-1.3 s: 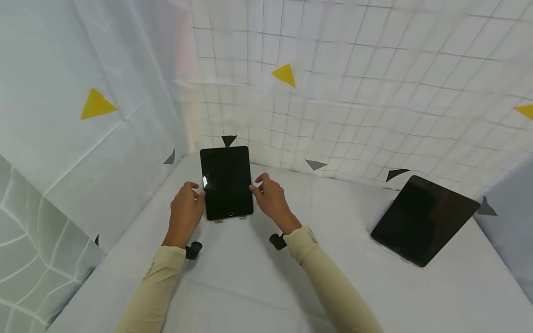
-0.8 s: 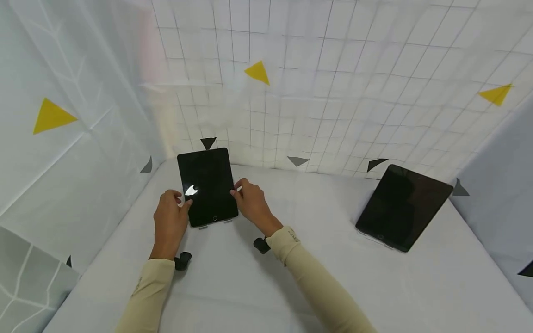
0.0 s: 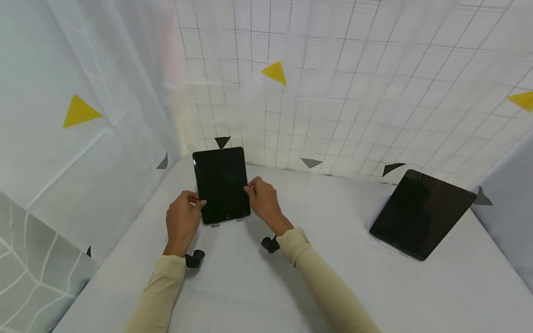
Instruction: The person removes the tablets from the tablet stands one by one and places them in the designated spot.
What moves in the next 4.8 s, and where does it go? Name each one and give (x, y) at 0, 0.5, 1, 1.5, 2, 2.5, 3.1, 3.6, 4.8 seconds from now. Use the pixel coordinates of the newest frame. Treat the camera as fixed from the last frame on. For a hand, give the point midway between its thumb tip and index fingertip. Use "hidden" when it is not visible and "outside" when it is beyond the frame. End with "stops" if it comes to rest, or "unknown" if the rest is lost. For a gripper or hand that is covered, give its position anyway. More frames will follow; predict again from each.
black tablet: (222, 185) (238, 183) (259, 202) (269, 220) (272, 231) (271, 238) stops
left hand: (206, 200) (220, 196) (240, 209) (250, 225) (253, 235) (253, 241) stops
right hand: (252, 189) (268, 189) (290, 211) (301, 230) (302, 240) (301, 247) stops

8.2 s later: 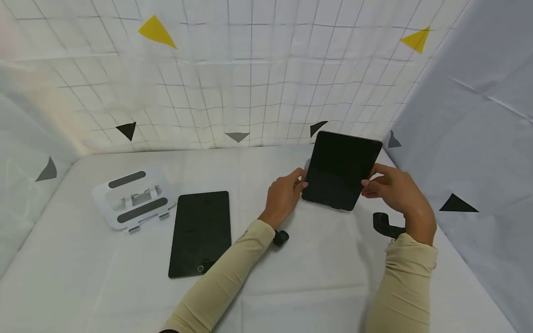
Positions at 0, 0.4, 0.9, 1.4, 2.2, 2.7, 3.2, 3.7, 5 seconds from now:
black tablet: (341, 171) (338, 170) (319, 173) (296, 182) (280, 191) (272, 196) (270, 201) (271, 209) (266, 221)
left hand: (313, 181) (308, 181) (294, 178) (274, 187) (258, 198) (252, 203) (250, 209) (251, 216) (246, 227)
right hand: (369, 183) (366, 182) (349, 182) (328, 186) (315, 195) (307, 198) (303, 202) (303, 210) (295, 220)

